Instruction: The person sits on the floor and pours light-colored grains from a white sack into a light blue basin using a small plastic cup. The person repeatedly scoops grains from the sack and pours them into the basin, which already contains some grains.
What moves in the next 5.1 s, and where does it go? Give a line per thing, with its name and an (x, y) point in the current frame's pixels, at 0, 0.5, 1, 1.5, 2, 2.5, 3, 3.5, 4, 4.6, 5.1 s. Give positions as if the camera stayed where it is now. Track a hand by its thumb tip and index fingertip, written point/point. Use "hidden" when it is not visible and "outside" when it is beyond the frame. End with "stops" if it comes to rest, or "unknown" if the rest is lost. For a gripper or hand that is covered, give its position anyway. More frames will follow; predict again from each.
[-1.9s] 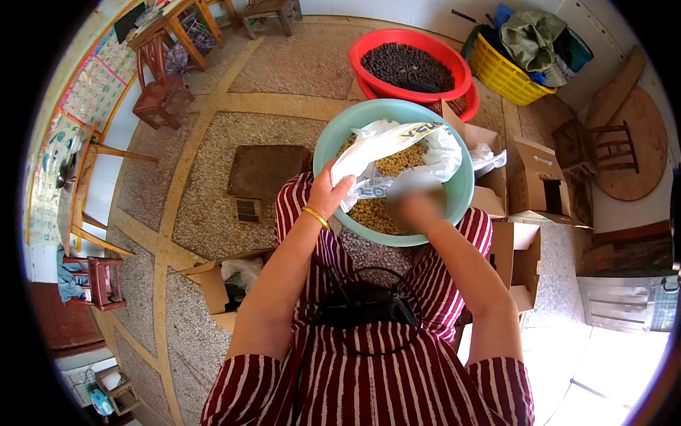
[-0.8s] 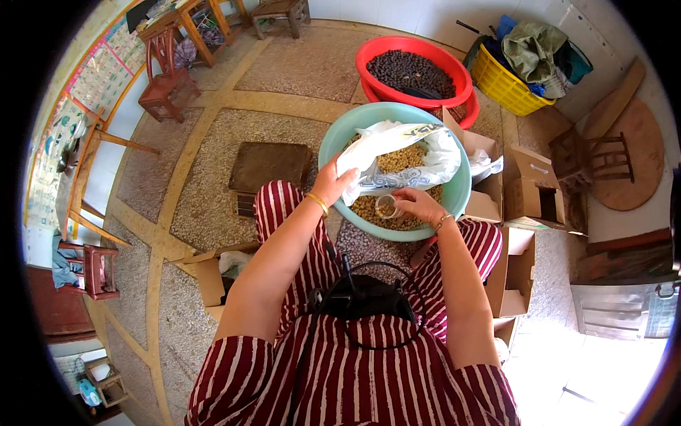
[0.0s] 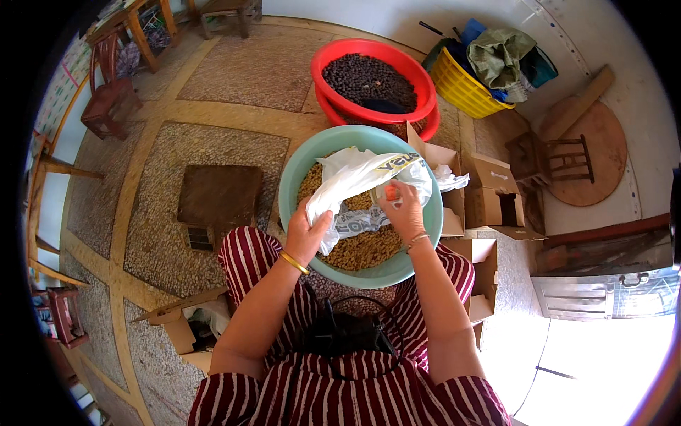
small clear plastic cup with orange label: (389, 195) (391, 189) (361, 242) (354, 247) (372, 230) (384, 184) (365, 239) (353, 238) (369, 240) (385, 180) (370, 228)
left hand: (330, 212)/(325, 198) (337, 205)/(332, 193) (334, 208)/(328, 193) (330, 205)/(322, 190) (330, 204)/(326, 189) (330, 203)/(326, 187) (328, 202)/(325, 186) (327, 201)/(321, 186) (328, 201)/(323, 185) (326, 201)/(323, 185) (324, 202)/(317, 184)
right hand: (384, 199)/(393, 183) (388, 202)/(403, 181) (363, 249)/(367, 236) (354, 253)/(356, 237) (385, 229)/(380, 218) (385, 196)/(389, 174) (370, 245)/(373, 224) (354, 244)/(358, 232) (380, 235)/(376, 228) (384, 193)/(390, 170) (373, 233)/(377, 215)

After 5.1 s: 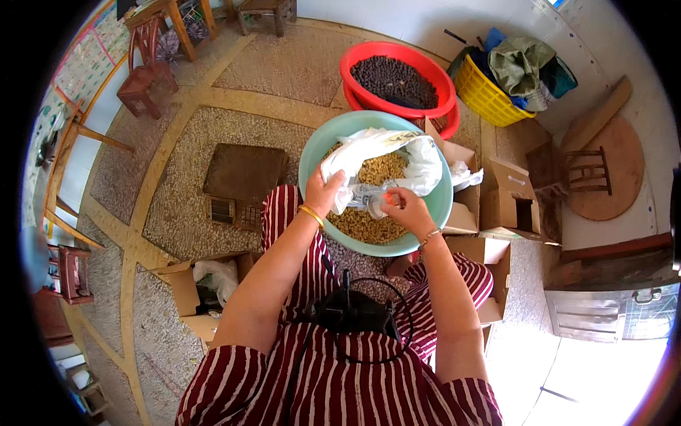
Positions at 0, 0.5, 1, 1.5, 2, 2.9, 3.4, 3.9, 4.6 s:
small clear plastic cup with orange label: (382, 202) (370, 215) (368, 220) (384, 208) (397, 159) (369, 214) (364, 215) (396, 175) (394, 177)
right hand: (384, 205)/(390, 192) (371, 224)/(378, 213) (364, 228)/(372, 216) (389, 213)/(392, 197) (394, 175)/(400, 149) (374, 221)/(379, 210) (369, 221)/(372, 210) (395, 181)/(406, 168) (391, 185)/(401, 170)

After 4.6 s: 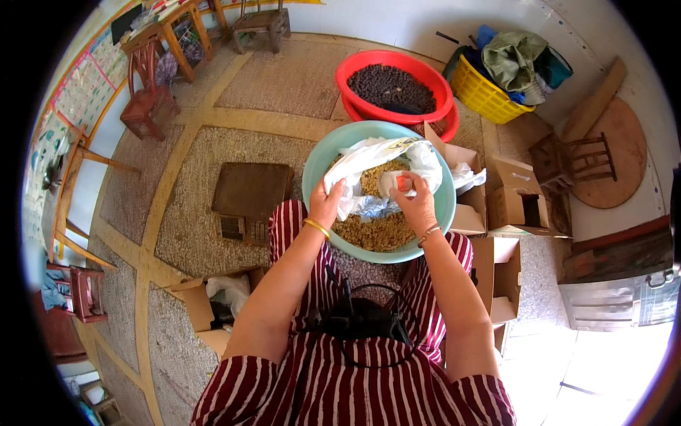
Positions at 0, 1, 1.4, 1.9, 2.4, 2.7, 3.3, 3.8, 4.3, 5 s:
small clear plastic cup with orange label: (396, 183) (372, 224) (380, 212) (387, 171) (385, 204) (376, 219) (370, 227) (398, 182) (403, 169) (372, 218)
right hand: (393, 191)/(402, 176) (371, 230)/(374, 218) (392, 207)/(391, 201) (391, 181)/(394, 162) (386, 208)/(394, 195) (378, 225)/(384, 215) (375, 228)/(375, 218) (396, 189)/(404, 172) (401, 183)/(410, 162) (373, 224)/(380, 216)

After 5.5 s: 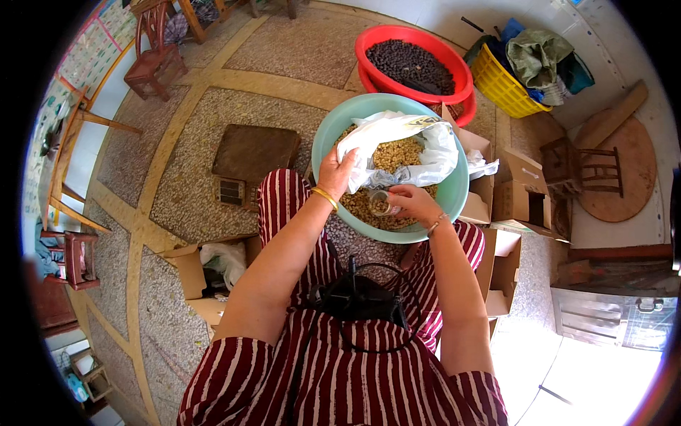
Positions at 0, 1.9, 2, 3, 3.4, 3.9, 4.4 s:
small clear plastic cup with orange label: (381, 202) (387, 183) (386, 183) (419, 143) (422, 136) (383, 172) (379, 191)
white plastic sack of grains: (397, 150) (405, 127) stops
left hand: (356, 151)/(358, 144) (377, 106)/(380, 109) (376, 106)/(379, 109) (374, 112)/(381, 115) (377, 113)/(382, 117) (375, 104)/(380, 111) (379, 111)/(384, 113)
right hand: (391, 197)/(390, 193) (388, 191)/(395, 179) (387, 192)/(394, 180) (418, 153)/(426, 135) (419, 150)/(427, 128) (393, 180)/(392, 162) (381, 197)/(382, 184)

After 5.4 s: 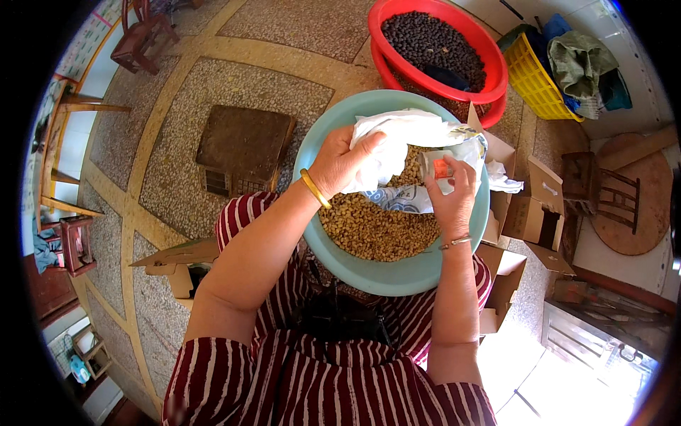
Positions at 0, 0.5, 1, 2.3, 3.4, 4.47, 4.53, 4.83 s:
small clear plastic cup with orange label: (437, 166) (439, 162) (371, 217) (441, 166) (371, 213) (419, 172) (424, 170) (443, 161)
right hand: (430, 179)/(447, 159) (433, 182)/(452, 160) (379, 226)/(378, 205) (435, 178)/(451, 158) (377, 226)/(378, 203) (428, 183)/(432, 168) (431, 179)/(441, 163) (434, 178)/(451, 156)

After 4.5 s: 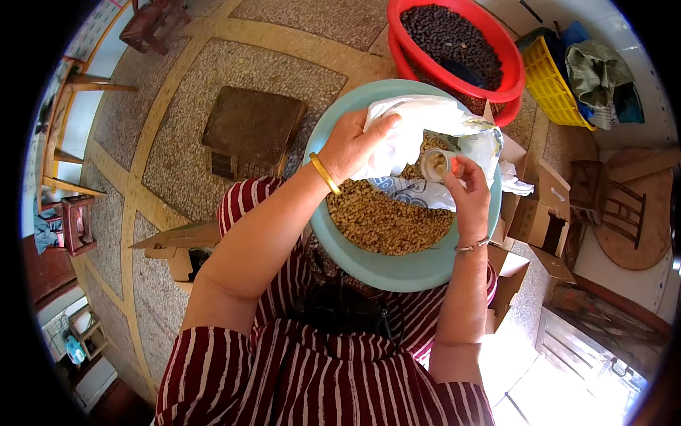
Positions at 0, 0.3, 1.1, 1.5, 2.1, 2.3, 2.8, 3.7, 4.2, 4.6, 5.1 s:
small clear plastic cup with orange label: (438, 165) (458, 158) (381, 208) (373, 218) (414, 189) (448, 164) (467, 155) (373, 215) (393, 212) (447, 162) (449, 162)
right hand: (445, 174)/(456, 159) (448, 174)/(467, 153) (388, 224)/(387, 199) (377, 229)/(376, 207) (431, 196)/(431, 174) (446, 176)/(462, 158) (458, 173)/(478, 154) (378, 228)/(376, 209) (409, 210)/(403, 192) (443, 176)/(458, 155) (444, 183)/(463, 161)

